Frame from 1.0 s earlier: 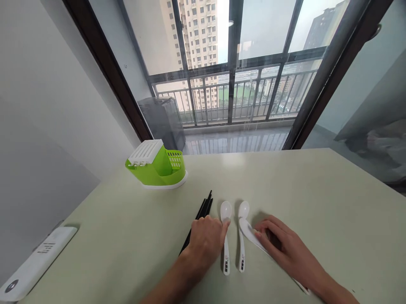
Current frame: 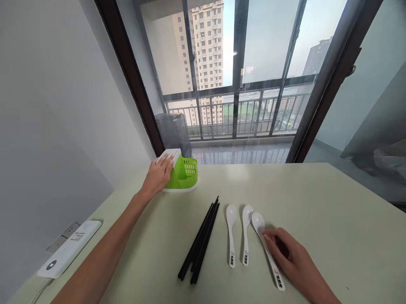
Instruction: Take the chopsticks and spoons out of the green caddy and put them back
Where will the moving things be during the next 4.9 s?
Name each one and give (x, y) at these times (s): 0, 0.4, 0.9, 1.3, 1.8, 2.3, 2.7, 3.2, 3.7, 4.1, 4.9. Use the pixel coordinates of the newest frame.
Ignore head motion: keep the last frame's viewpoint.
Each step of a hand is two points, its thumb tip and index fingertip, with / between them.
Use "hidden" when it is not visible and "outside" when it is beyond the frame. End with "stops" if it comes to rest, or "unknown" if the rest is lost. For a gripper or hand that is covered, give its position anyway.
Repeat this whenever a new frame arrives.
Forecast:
green utensil caddy: (179, 172) (204, 170) (239, 176) (233, 177) (237, 178) (244, 180) stops
pair of black chopsticks: (195, 241) (195, 241) (195, 241) (195, 241) (195, 241) (194, 242) (195, 223) (190, 215) (197, 216) (198, 223) (194, 194)
left hand: (172, 163)/(175, 156) (203, 159)/(205, 154) (237, 165)/(238, 157) (187, 197)/(187, 201) (198, 241)/(188, 239) (196, 244)/(190, 242) (192, 230)/(188, 228) (186, 217)/(187, 220) (192, 226)/(198, 233) (203, 236)/(207, 236) (191, 217)/(194, 213)
right hand: (265, 239)/(262, 240) (286, 257)/(282, 253) (294, 264)/(290, 260) (277, 223)/(273, 210) (260, 196)/(256, 187) (272, 206)/(263, 190) (270, 208)/(265, 186) (233, 227)/(226, 208) (187, 205)/(194, 215) (182, 212)/(194, 225) (204, 172)/(216, 179)

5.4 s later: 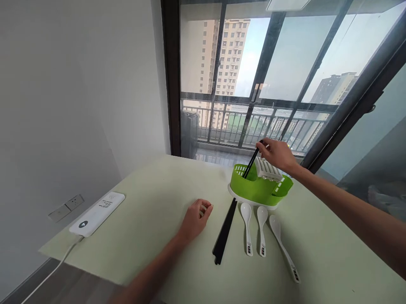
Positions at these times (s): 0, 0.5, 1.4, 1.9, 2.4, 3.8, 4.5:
pair of black chopsticks: (223, 230) (223, 230) (224, 214) (218, 207) (218, 188) (242, 180) (249, 161)
left hand: (212, 206)/(211, 209) (218, 220)/(218, 222) (223, 229)/(214, 222) (210, 218)/(207, 220) (212, 196)/(210, 200) (231, 200)/(231, 200) (230, 200)/(227, 190)
right hand: (257, 144)/(259, 150) (257, 144)/(262, 140) (257, 173)/(251, 177) (264, 174)/(259, 179) (264, 173)/(260, 179) (249, 172)/(251, 180) (256, 151)/(257, 157)

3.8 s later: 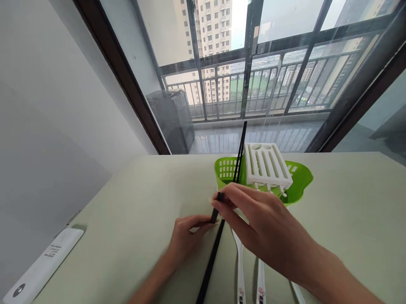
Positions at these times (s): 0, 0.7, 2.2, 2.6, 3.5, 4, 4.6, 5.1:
pair of black chopsticks: (216, 209) (190, 222) (190, 173) stops
pair of black chopsticks: (211, 262) (211, 262) (211, 262) (216, 242) (205, 235) (215, 211) (206, 215) (213, 220)
left hand: (212, 223)/(215, 220) (212, 222)/(208, 206) (193, 205)/(197, 210) (194, 205)/(197, 210) unknown
right hand: (218, 204)/(224, 218) (213, 180)/(223, 187) (217, 252)/(217, 256) (214, 257)/(217, 261) (206, 241)/(212, 242) (230, 202)/(227, 209) (176, 219)/(192, 220) (170, 209)/(204, 235)

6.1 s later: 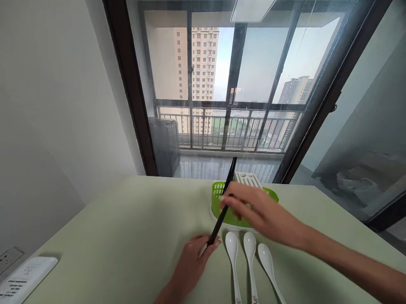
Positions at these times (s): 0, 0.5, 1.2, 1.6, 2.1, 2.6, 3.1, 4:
small white spoon: (233, 267) (233, 267) (233, 267) (236, 272) (221, 273) (214, 235) (217, 172) (237, 198)
pair of black chopsticks: (219, 221) (232, 172) (230, 180) stops
left hand: (216, 243)/(222, 242) (210, 236)/(208, 232) (209, 236)/(210, 238) (211, 234)/(211, 240) (208, 234)/(207, 232) (197, 219)/(199, 219) (195, 169)/(197, 163) (228, 210)/(231, 198)
right hand: (227, 196)/(226, 210) (239, 146)/(239, 159) (231, 173)/(230, 170) (238, 247)/(245, 257) (223, 270)/(227, 284) (220, 251)/(236, 270) (275, 234)/(262, 221) (279, 234)/(267, 226)

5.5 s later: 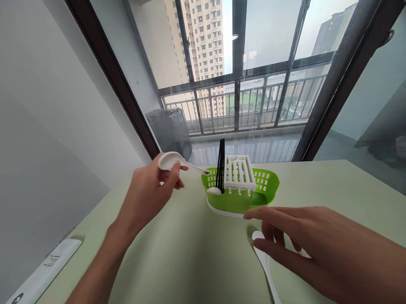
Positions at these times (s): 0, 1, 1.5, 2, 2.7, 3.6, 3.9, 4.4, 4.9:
green utensil caddy: (240, 187) (240, 187) (240, 187) (240, 187) (240, 187) (240, 187) (240, 187) (233, 194) (238, 187)
small white spoon: (183, 163) (205, 186) stops
long white spoon: (266, 269) (266, 269) (266, 269) (244, 269) (167, 160) (202, 175) (200, 179) (256, 168) (256, 168)
left hand: (180, 164)/(183, 169) (193, 189)/(191, 181) unknown
right hand: (258, 237)/(246, 225) (262, 233)/(250, 227) (259, 232)/(263, 241) (257, 237)/(252, 236) (249, 245)/(238, 235) (260, 242)/(248, 232) (256, 242)/(245, 231) (233, 195)/(235, 171) (241, 181)/(242, 164)

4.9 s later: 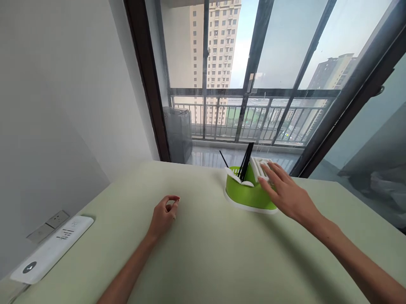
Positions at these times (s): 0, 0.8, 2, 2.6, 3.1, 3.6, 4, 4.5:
green utensil caddy: (251, 187) (292, 186) (295, 186) (295, 186) (291, 185) (286, 184) (280, 189) (252, 202)
left hand: (179, 202)/(180, 201) (176, 213)/(178, 212) (172, 219)/(175, 219) (173, 220)/(175, 221) (173, 221)/(176, 223) (174, 223)/(178, 225) (176, 225)/(179, 228) (176, 226)/(179, 228)
right hand: (262, 179)/(261, 166) (313, 180)/(311, 169) (285, 245)/(286, 227) (284, 248)/(283, 229) (318, 193)/(319, 179) (297, 172)/(304, 167) (291, 176)/(297, 172) (263, 196)/(269, 187)

